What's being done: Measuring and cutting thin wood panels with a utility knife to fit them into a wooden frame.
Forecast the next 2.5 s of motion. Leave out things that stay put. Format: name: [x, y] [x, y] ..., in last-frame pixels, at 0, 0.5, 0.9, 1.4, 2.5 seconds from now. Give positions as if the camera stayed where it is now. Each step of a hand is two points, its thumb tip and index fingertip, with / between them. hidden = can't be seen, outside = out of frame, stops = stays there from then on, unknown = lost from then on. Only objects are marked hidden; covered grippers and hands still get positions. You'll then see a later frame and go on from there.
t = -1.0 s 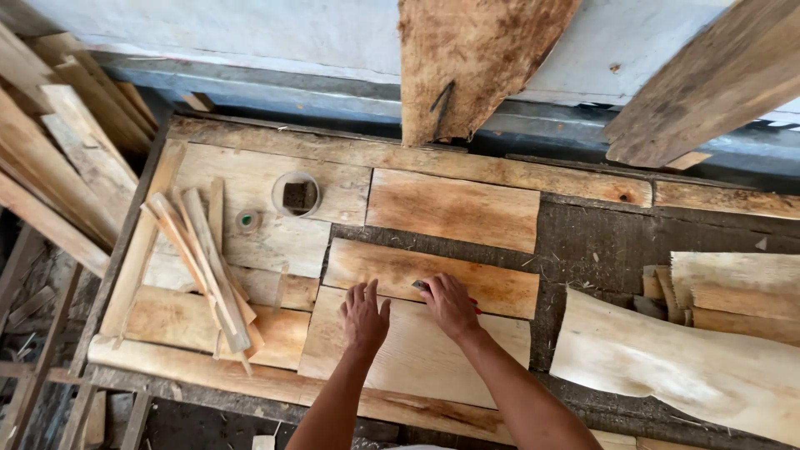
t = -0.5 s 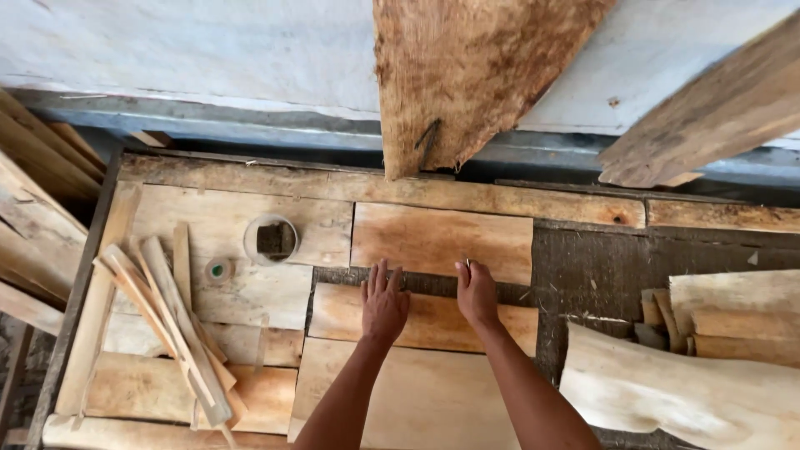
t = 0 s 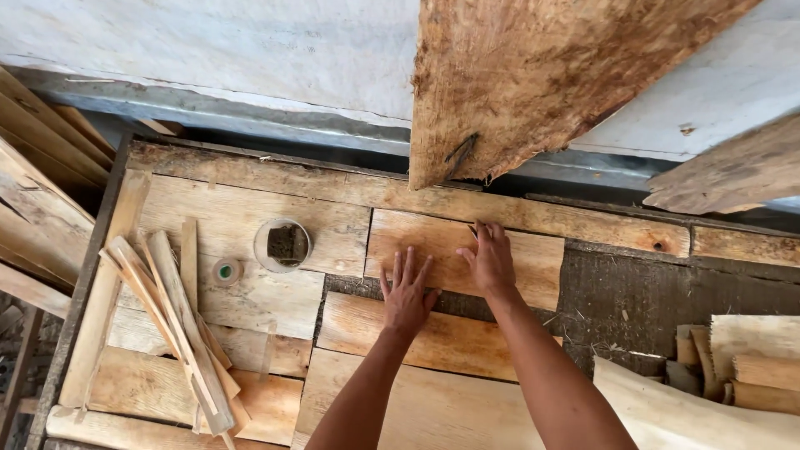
red utility knife: [475, 231] [471, 226] [470, 226] [470, 228] [463, 320]
left hand: [438, 291]/[430, 255] [437, 287]/[428, 253] [437, 284]/[427, 252] [431, 284]/[426, 253] [419, 355]/[416, 322]
right hand: [460, 250]/[478, 220] [456, 247]/[473, 218] [456, 246]/[472, 216] [455, 247]/[472, 217] [447, 340]/[461, 315]

